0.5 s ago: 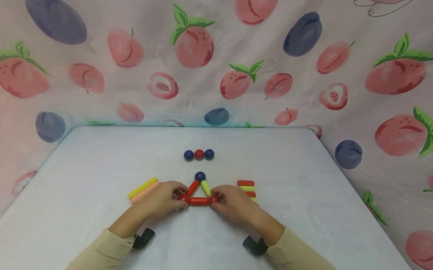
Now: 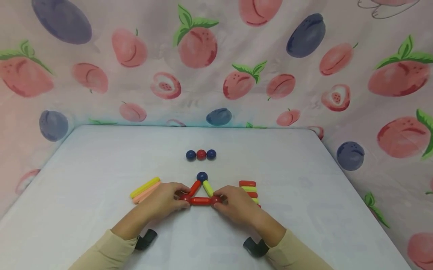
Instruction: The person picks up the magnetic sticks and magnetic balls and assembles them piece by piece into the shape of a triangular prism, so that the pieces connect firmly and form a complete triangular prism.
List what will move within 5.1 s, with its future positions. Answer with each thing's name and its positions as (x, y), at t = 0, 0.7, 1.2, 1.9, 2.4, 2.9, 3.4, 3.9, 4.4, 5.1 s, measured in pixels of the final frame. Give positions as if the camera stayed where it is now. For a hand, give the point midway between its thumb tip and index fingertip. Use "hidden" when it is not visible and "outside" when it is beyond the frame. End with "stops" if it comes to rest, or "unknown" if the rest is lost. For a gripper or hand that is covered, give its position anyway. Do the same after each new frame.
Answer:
short red magnetic stick: (248, 183) (248, 183) (248, 183) (245, 181) (243, 178) (240, 173) (219, 169) (207, 168) (203, 170) (203, 171)
right hand: (214, 201) (214, 201) (239, 182) (245, 177) (244, 179) (239, 173) (218, 170) (207, 169) (204, 170) (212, 161)

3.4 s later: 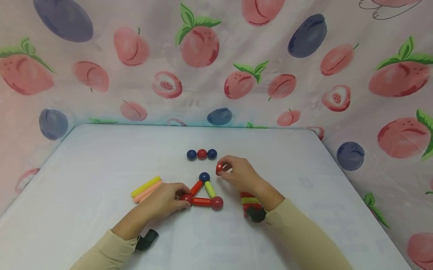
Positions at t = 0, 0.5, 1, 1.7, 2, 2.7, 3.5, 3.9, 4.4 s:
short red magnetic stick: (220, 169) (208, 168) (204, 170) stops
blue magnetic ball: (212, 154) (212, 154) (212, 154) (212, 154) (212, 154) (215, 157) (218, 167) (218, 162) (213, 159)
right hand: (219, 170) (208, 169) (205, 169) (213, 161) (216, 156) (216, 156) (217, 167) (216, 162) (211, 159)

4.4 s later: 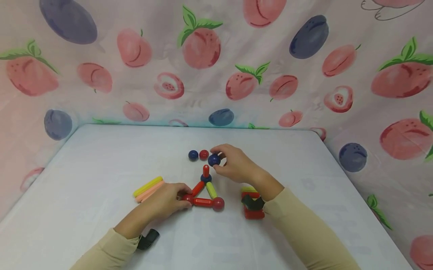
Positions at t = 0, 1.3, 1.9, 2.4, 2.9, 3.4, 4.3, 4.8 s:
left hand: (194, 200) (195, 200) (195, 201) (195, 201) (198, 204) (196, 206) (171, 182) (189, 198)
right hand: (212, 160) (206, 163) (207, 162) (211, 161) (232, 172) (251, 187) (262, 184) (255, 185)

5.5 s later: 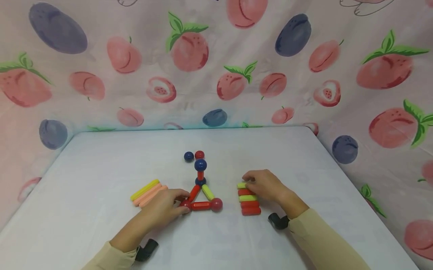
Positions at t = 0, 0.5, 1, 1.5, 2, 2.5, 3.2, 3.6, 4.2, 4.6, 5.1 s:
triangle of magnetic sticks and balls: (201, 197) (201, 198) (201, 198) (199, 197) (196, 194) (196, 195) (195, 199) (195, 198) (195, 198) (193, 199) (191, 200)
short red magnetic stick: (200, 175) (200, 175) (200, 175) (196, 174) (186, 174) (185, 175) (184, 178) (184, 178) (184, 178) (178, 181) (174, 183)
blue magnetic ball: (200, 165) (200, 165) (200, 165) (196, 165) (185, 164) (184, 166) (183, 168) (183, 168) (182, 169) (175, 172) (172, 174)
short yellow-green magnetic stick: (243, 185) (242, 183) (240, 179) (231, 182) (219, 188) (214, 186) (212, 184) (212, 184) (212, 184) (205, 181) (205, 181)
left hand: (193, 204) (192, 205) (191, 206) (191, 207) (191, 209) (192, 210) (190, 205) (185, 181) (187, 180) (181, 183) (177, 186)
right hand: (246, 182) (244, 181) (240, 180) (231, 183) (221, 188) (216, 187) (215, 184) (215, 184) (215, 185) (217, 175) (208, 159)

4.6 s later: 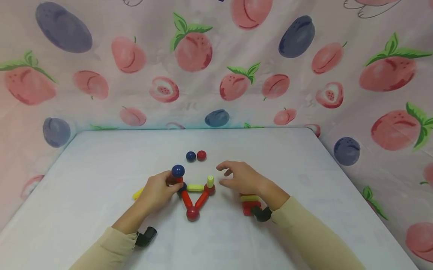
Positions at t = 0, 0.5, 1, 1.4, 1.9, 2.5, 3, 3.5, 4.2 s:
red magnetic ball: (201, 155) (201, 155) (201, 155) (207, 161) (213, 168) (212, 163) (209, 169) stops
right hand: (219, 175) (210, 159) (203, 158) (209, 161) (212, 168) (212, 165) (209, 170) stops

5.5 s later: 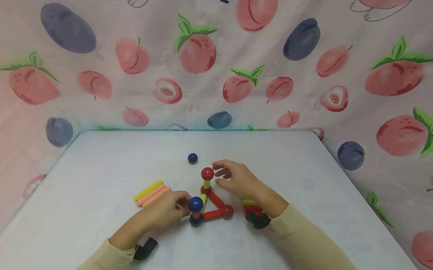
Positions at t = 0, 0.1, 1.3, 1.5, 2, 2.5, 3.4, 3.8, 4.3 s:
triangle of magnetic sticks and balls: (210, 207) (210, 207) (209, 207) (208, 207) (204, 205) (203, 206) (197, 206) stops
short yellow-green magnetic stick: (206, 184) (207, 184) (206, 184) (202, 185) (193, 186) (192, 187) (182, 193) stops
red magnetic ball: (207, 174) (207, 174) (206, 174) (202, 174) (192, 175) (191, 176) (181, 182) stops
short red magnetic stick: (248, 196) (248, 196) (248, 196) (248, 196) (248, 196) (247, 196) (240, 180) (226, 183) (218, 185)
left hand: (194, 208) (194, 201) (208, 182) (204, 183) (196, 178) (197, 177) (187, 183) stops
right hand: (215, 173) (218, 174) (249, 192) (250, 193) (249, 195) (249, 193) (238, 181) (226, 184) (217, 187)

